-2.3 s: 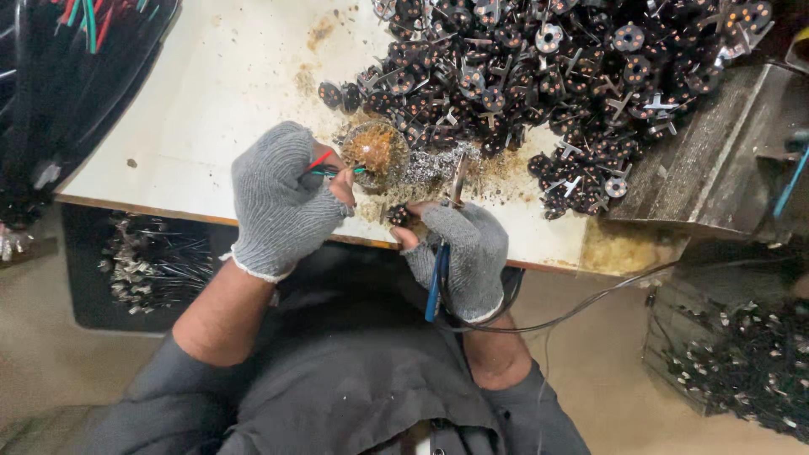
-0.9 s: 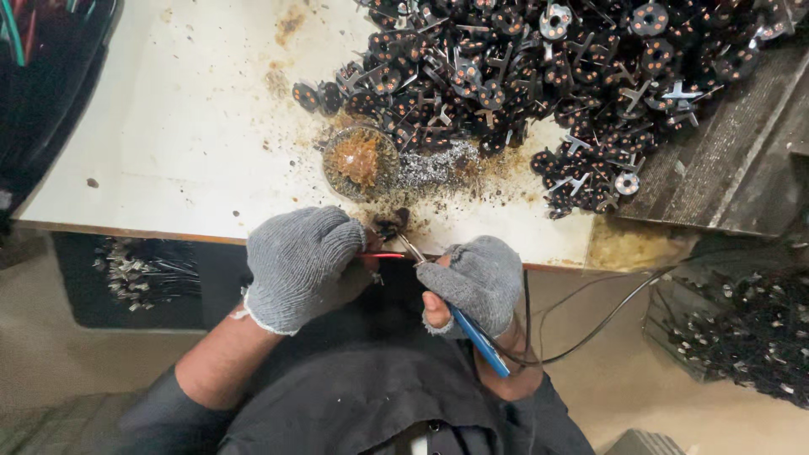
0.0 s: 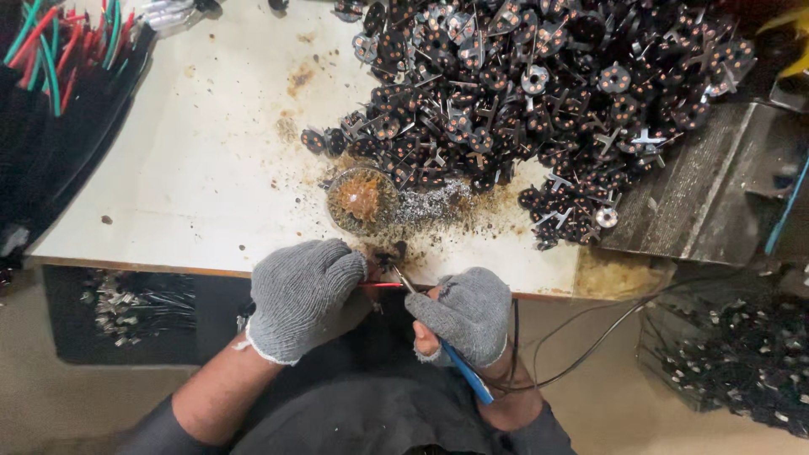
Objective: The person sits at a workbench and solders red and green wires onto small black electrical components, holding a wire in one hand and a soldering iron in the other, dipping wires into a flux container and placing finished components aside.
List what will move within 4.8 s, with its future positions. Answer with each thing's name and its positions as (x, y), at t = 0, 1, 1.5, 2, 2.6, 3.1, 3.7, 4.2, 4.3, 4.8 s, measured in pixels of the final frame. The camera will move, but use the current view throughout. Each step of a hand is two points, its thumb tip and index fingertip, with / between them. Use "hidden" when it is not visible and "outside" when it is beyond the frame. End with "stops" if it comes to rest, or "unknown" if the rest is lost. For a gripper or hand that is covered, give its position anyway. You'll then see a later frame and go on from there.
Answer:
blue-handled soldering iron: (442, 339) (447, 335) (441, 341) (460, 323) (457, 283) (449, 275) (448, 294) (466, 302) stops
black cable with red and green wires: (364, 284) (369, 282) (366, 282) (367, 280) (361, 280) (369, 276) (365, 280) (384, 292) (383, 294) (373, 292)
left hand: (368, 293)/(364, 277) (371, 292)/(357, 278) (371, 290)/(361, 278) (368, 291)/(366, 278) (364, 289)/(362, 275) (372, 285)/(358, 273) (372, 282)/(363, 272) (380, 299)/(379, 288) (380, 300)/(377, 289) (375, 313)/(372, 297)
right hand: (415, 322)/(415, 305) (419, 322)/(419, 304) (416, 321)/(411, 307) (432, 311)/(440, 290) (426, 279)/(428, 257) (403, 265)/(403, 251) (389, 275)/(403, 278) (399, 289)/(427, 285) (398, 294)/(432, 283) (396, 305)/(409, 294)

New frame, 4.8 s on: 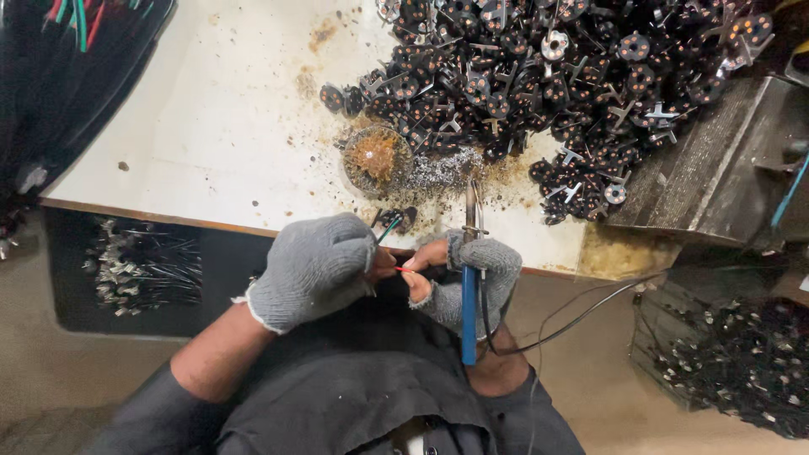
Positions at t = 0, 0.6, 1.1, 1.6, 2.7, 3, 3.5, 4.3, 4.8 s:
blue-handled soldering iron: (469, 272) (495, 252) (488, 254) (478, 262) (435, 251) (433, 252) (442, 300) (439, 307) (445, 300)
black cable with red and green wires: (379, 263) (308, 162) (309, 164) (333, 261) (377, 229) (379, 226) stops
small round black component: (396, 220) (329, 102) (330, 100) (368, 215) (392, 225) stops
left hand: (380, 284)/(378, 268) (333, 170)/(314, 166) (344, 170)/(325, 168) (359, 274)/(337, 264) (373, 240)/(363, 232) (374, 247)/(361, 239) (378, 236)/(363, 237) (380, 243)/(369, 232) (380, 250)/(371, 231)
right hand: (402, 276)/(414, 267) (435, 238)/(499, 230) (427, 240)/(487, 234) (413, 248)/(463, 235) (388, 241)/(400, 218) (387, 242)/(401, 221) (408, 290)/(415, 263) (407, 291)/(411, 269) (414, 289)/(424, 266)

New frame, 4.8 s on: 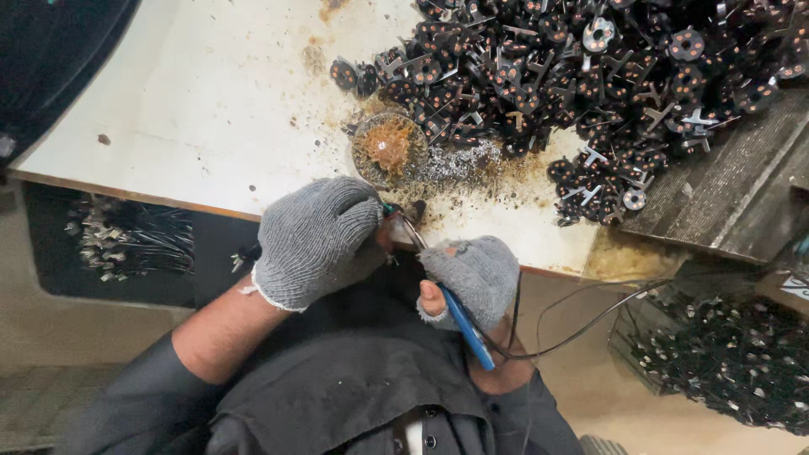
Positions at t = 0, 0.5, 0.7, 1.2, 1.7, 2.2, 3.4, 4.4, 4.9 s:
blue-handled soldering iron: (446, 294) (450, 294) (447, 294) (446, 296) (462, 292) (465, 288) (460, 248) (455, 245) (449, 237)
black cable with red and green wires: (384, 211) (385, 210) (386, 211) (386, 210) (387, 211) (389, 211) (390, 212) (389, 209) (320, 227)
left hand: (382, 240)/(375, 219) (385, 231)/(375, 219) (387, 227)/(374, 224) (389, 228)/(376, 220) (380, 240)/(377, 219) (383, 236)/(378, 217) (387, 239)/(374, 224) (383, 241)/(369, 226) (315, 247)/(312, 206)
right hand: (415, 282)/(426, 258) (420, 285)/(430, 259) (416, 283)/(424, 259) (415, 284)/(424, 260) (428, 281)/(442, 261) (424, 287)/(446, 261) (409, 227)/(424, 206) (406, 221)/(418, 213) (403, 221)/(422, 207)

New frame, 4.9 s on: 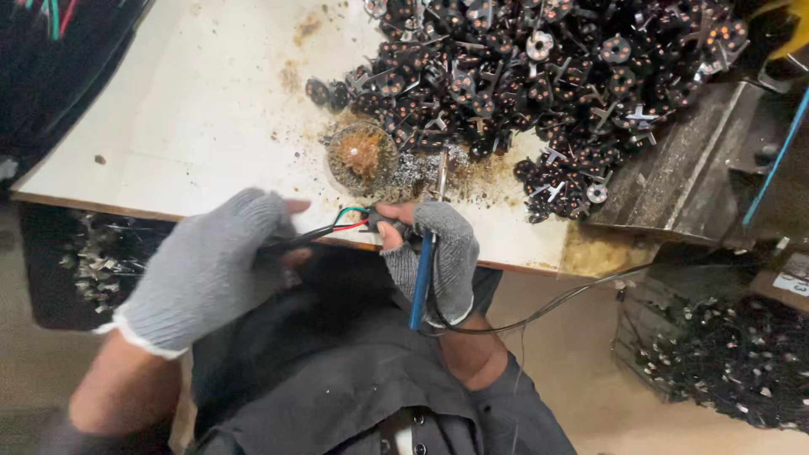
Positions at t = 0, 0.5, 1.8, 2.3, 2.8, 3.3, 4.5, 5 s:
blue-handled soldering iron: (429, 240) (476, 224) (470, 249) (470, 240) (468, 234) (447, 231) (459, 255) (468, 254)
black cable with red and green wires: hidden hidden hidden hidden hidden hidden (263, 187) (353, 263)
small round black component: hidden hidden (395, 244) (385, 242) (374, 241) (363, 239) (389, 217) (389, 217)
left hand: (302, 256)/(297, 217) (461, 89)/(481, 13) (396, 270)/(383, 240) (369, 270)/(390, 247) (362, 265)/(391, 238) (369, 247)/(369, 228) (218, 210)/(218, 196) (315, 295)/(326, 267)
right hand: (384, 227)/(402, 213) (429, 205)/(473, 191) (407, 252)/(467, 227) (402, 256)/(462, 222) (414, 242)/(459, 211) (414, 220)/(419, 202) (395, 259)/(451, 234) (403, 251)/(466, 230)

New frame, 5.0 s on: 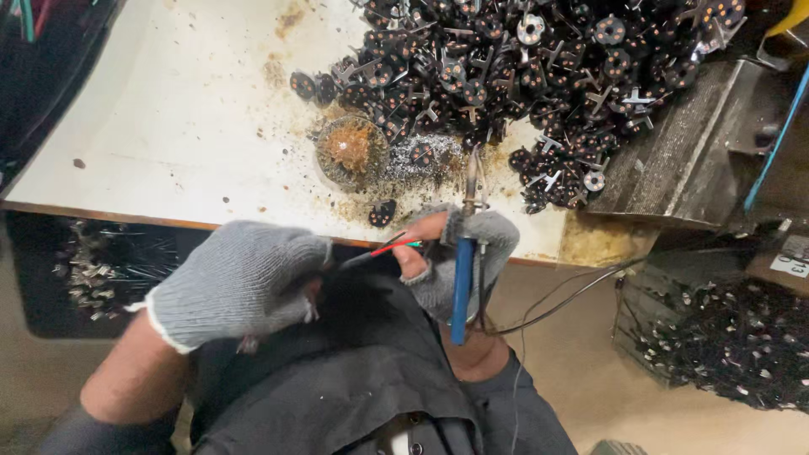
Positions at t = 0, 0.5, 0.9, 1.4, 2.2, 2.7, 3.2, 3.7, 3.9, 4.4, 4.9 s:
blue-handled soldering iron: (465, 248) (455, 253) (452, 245) (464, 248) (459, 249) (462, 250) (464, 233) (440, 244) (436, 240) (455, 254) (443, 286)
black cable with red and green wires: (348, 262) (377, 251) (371, 265) (358, 271) (354, 249) (353, 253) (277, 169) (287, 161) (282, 160) (348, 238) (347, 235)
left hand: (310, 295)/(320, 266) (369, 257)/(363, 253) (368, 264)/(357, 262) (389, 294)/(353, 268) (368, 265)/(363, 247) (369, 264)/(360, 251) (314, 179)/(296, 181) (330, 166)/(308, 165) (324, 166)/(303, 166) (360, 250)/(349, 234) (364, 250)/(348, 232)
right hand: (398, 247)/(461, 223) (387, 253)/(416, 233) (389, 262)/(428, 223) (393, 259)/(412, 247) (392, 253)/(420, 235) (392, 251)/(437, 228) (409, 227)/(455, 220) (394, 220)/(406, 215) (380, 229)/(403, 214) (409, 273)/(410, 236) (407, 286)/(419, 252)

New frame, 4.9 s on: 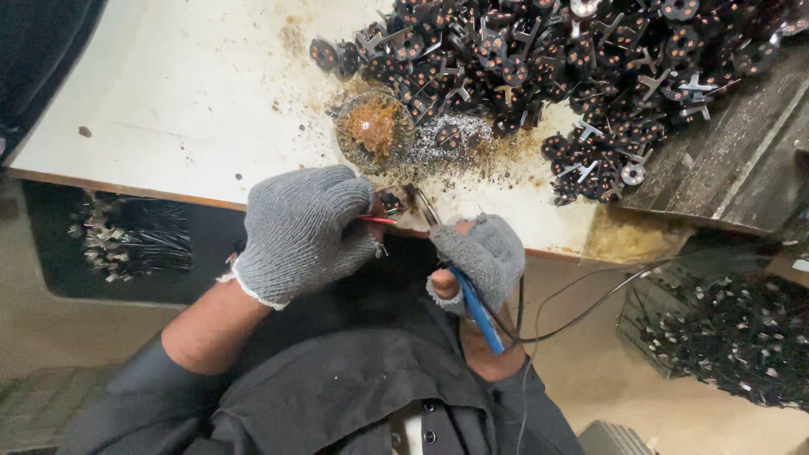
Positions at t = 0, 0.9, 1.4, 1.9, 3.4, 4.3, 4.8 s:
blue-handled soldering iron: (460, 276) (452, 282) (441, 286) (451, 285) (456, 285) (470, 231) (461, 228)
right hand: (423, 274)/(437, 239) (427, 265)/(426, 244) (415, 269)/(416, 249) (423, 270)/(423, 249) (430, 270)/(433, 247) (417, 224)/(458, 200) (394, 240)/(454, 198)

